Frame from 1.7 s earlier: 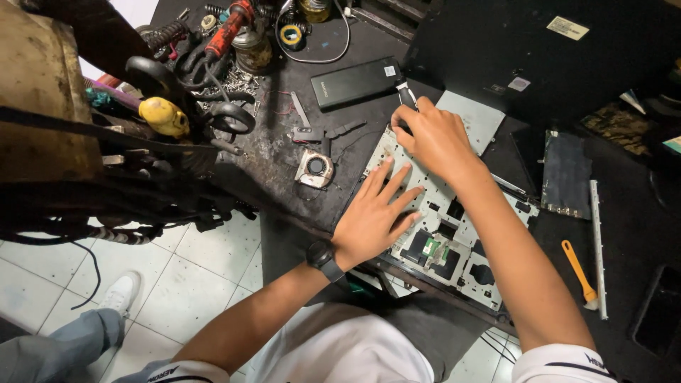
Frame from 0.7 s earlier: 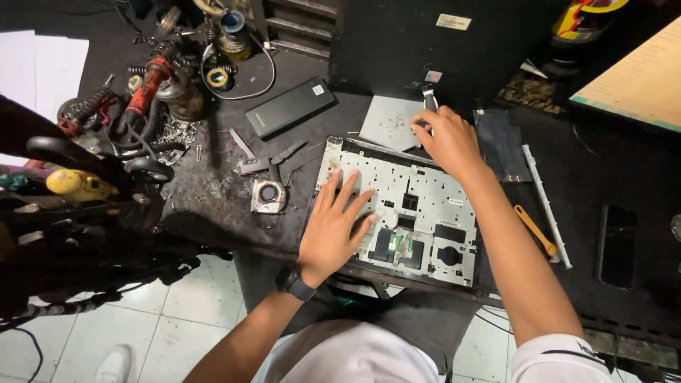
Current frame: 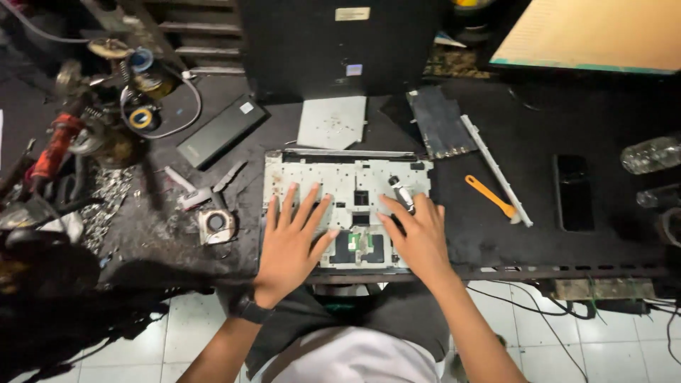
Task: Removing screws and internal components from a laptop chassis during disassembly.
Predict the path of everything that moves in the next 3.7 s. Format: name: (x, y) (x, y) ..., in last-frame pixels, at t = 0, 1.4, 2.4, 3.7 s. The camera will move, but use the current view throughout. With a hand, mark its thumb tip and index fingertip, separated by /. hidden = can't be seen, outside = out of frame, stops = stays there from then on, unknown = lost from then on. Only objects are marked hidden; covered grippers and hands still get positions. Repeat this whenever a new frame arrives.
black and white screwdriver: (402, 196) (468, 214) stops
long silver hinge cover: (497, 170) (497, 170) (358, 166) (379, 128)
opened laptop chassis: (351, 213) (354, 230) (342, 233) (349, 225)
left hand: (336, 232)/(331, 198) (331, 254)/(333, 220) (327, 250)/(326, 225) (311, 148)/(303, 149)
right hand: (381, 218)/(381, 201) (487, 211)/(494, 195) (398, 175)/(389, 170) (404, 176)/(395, 170)

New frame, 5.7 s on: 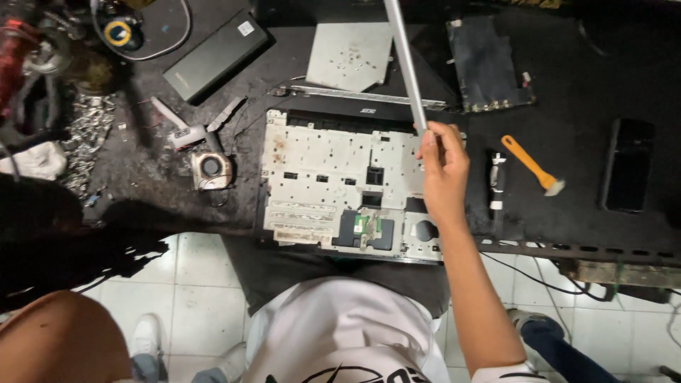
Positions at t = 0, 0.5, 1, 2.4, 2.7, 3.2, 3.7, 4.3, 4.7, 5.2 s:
long silver hinge cover: (408, 69) (409, 77) (366, 104) stops
right hand: (432, 135)/(422, 127) (434, 132)/(423, 125) (422, 112)/(416, 109) (431, 105)/(431, 105) (429, 104)/(430, 106) (433, 103)/(429, 107) (429, 106)/(431, 110) stops

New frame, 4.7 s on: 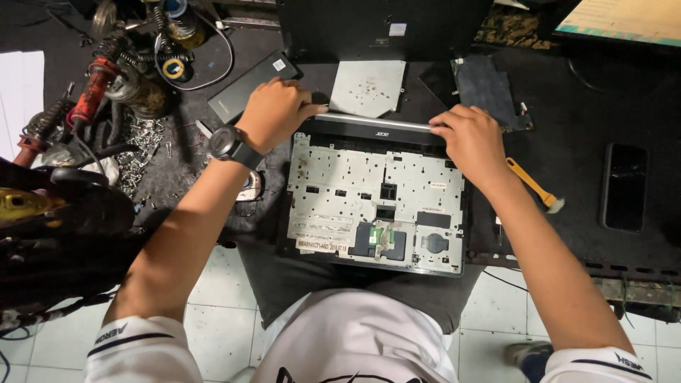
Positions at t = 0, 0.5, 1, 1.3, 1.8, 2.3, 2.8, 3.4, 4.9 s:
long silver hinge cover: (379, 122) (378, 125) (376, 123) (377, 125) (368, 122) (368, 121) (377, 124) (381, 136) (381, 136)
opened laptop chassis: (377, 200) (377, 200) (377, 200) (377, 200) (377, 200) (377, 200) (377, 200) (373, 214) (378, 201)
left hand: (323, 112)/(303, 113) (327, 119)/(321, 114) (325, 115)/(320, 110) (329, 114)/(325, 114) (344, 116)/(335, 117) (343, 117)/(332, 115) (328, 115)/(319, 116) (331, 146)/(326, 120) (310, 180)/(293, 142)
right hand: (435, 130)/(435, 127) (432, 133)/(432, 130) (432, 132)/(431, 129) (432, 131)/(425, 128) (375, 124)/(380, 127) (378, 122)/(383, 125) (429, 128)/(431, 130) (438, 154)/(439, 141) (444, 192)/(460, 165)

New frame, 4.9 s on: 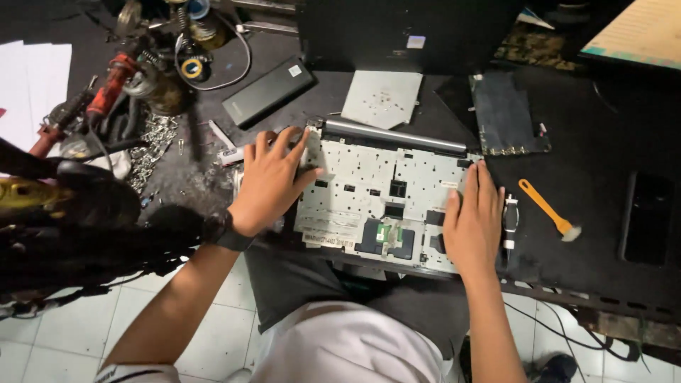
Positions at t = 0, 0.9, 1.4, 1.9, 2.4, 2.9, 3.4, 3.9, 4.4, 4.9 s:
left hand: (321, 173)/(308, 136) (327, 171)/(310, 137) (358, 202)/(344, 159) (359, 199)/(346, 157) (359, 199)/(346, 158) (359, 199)/(348, 157) (360, 199)/(350, 157) (359, 199)/(349, 158) (359, 198)/(347, 157) (355, 200)/(346, 162)
right hand: (454, 195)/(470, 169) (453, 194)/(471, 168) (453, 191)/(470, 164) (453, 189)/(470, 162) (451, 188)/(475, 168) (452, 189)/(476, 168) (455, 188)/(475, 168) (456, 189)/(476, 168) (455, 189)/(475, 167) (496, 217)/(517, 218)

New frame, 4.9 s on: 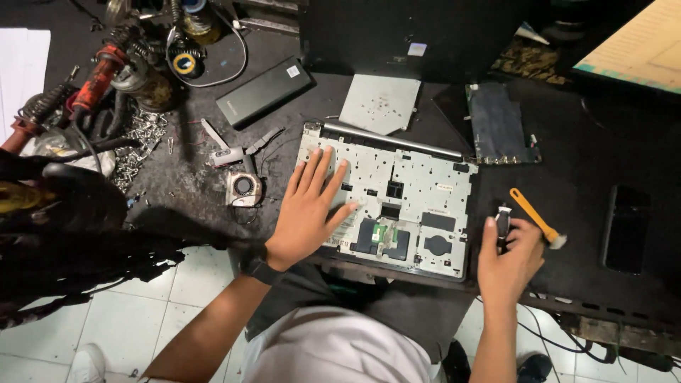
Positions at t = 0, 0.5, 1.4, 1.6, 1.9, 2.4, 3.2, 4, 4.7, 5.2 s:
black and white screwdriver: (502, 229) (498, 230) (514, 236) (523, 238) (541, 252) (502, 319) (485, 325) (553, 213) (514, 156) (516, 154)
left hand: (357, 203)/(349, 165) (388, 119)/(390, 110) (408, 123)/(407, 117) (407, 177)/(406, 174) (391, 249)/(384, 248) (397, 277)/(384, 264) (401, 275)/(385, 264) (384, 234)/(382, 209) (368, 214)/(372, 193) (368, 213)/(372, 193)
right hand: (491, 222)/(512, 224) (491, 222)/(506, 225) (508, 229)/(518, 229) (517, 239)/(531, 235) (542, 252)/(602, 251) (475, 300)/(565, 341) (458, 298)/(541, 362) (514, 205)/(603, 224) (501, 160)/(550, 147) (496, 160)/(549, 148)

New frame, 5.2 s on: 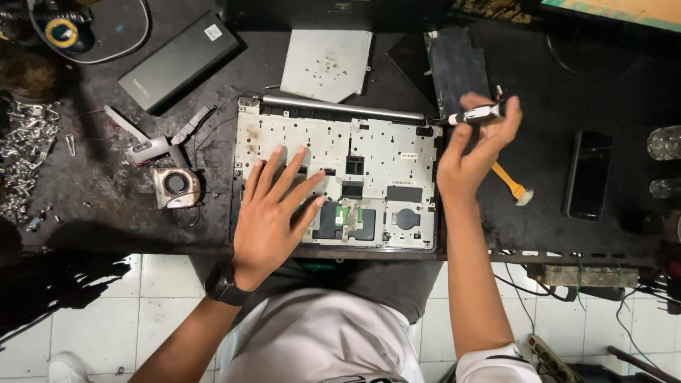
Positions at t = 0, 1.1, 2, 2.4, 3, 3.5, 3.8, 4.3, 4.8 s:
left hand: (323, 200)/(325, 177) (324, 200)/(325, 177) (320, 200)/(325, 174) (319, 200)/(324, 174) (336, 130)/(332, 117) (340, 70)/(339, 71) (343, 61)/(341, 64) (345, 67)/(339, 69) (351, 70)/(340, 64)
right hand: (458, 120)/(512, 103) (442, 120)/(498, 109) (440, 115)/(493, 103) (456, 122)/(498, 105) (457, 121)/(502, 106) (457, 123)/(496, 107) stops

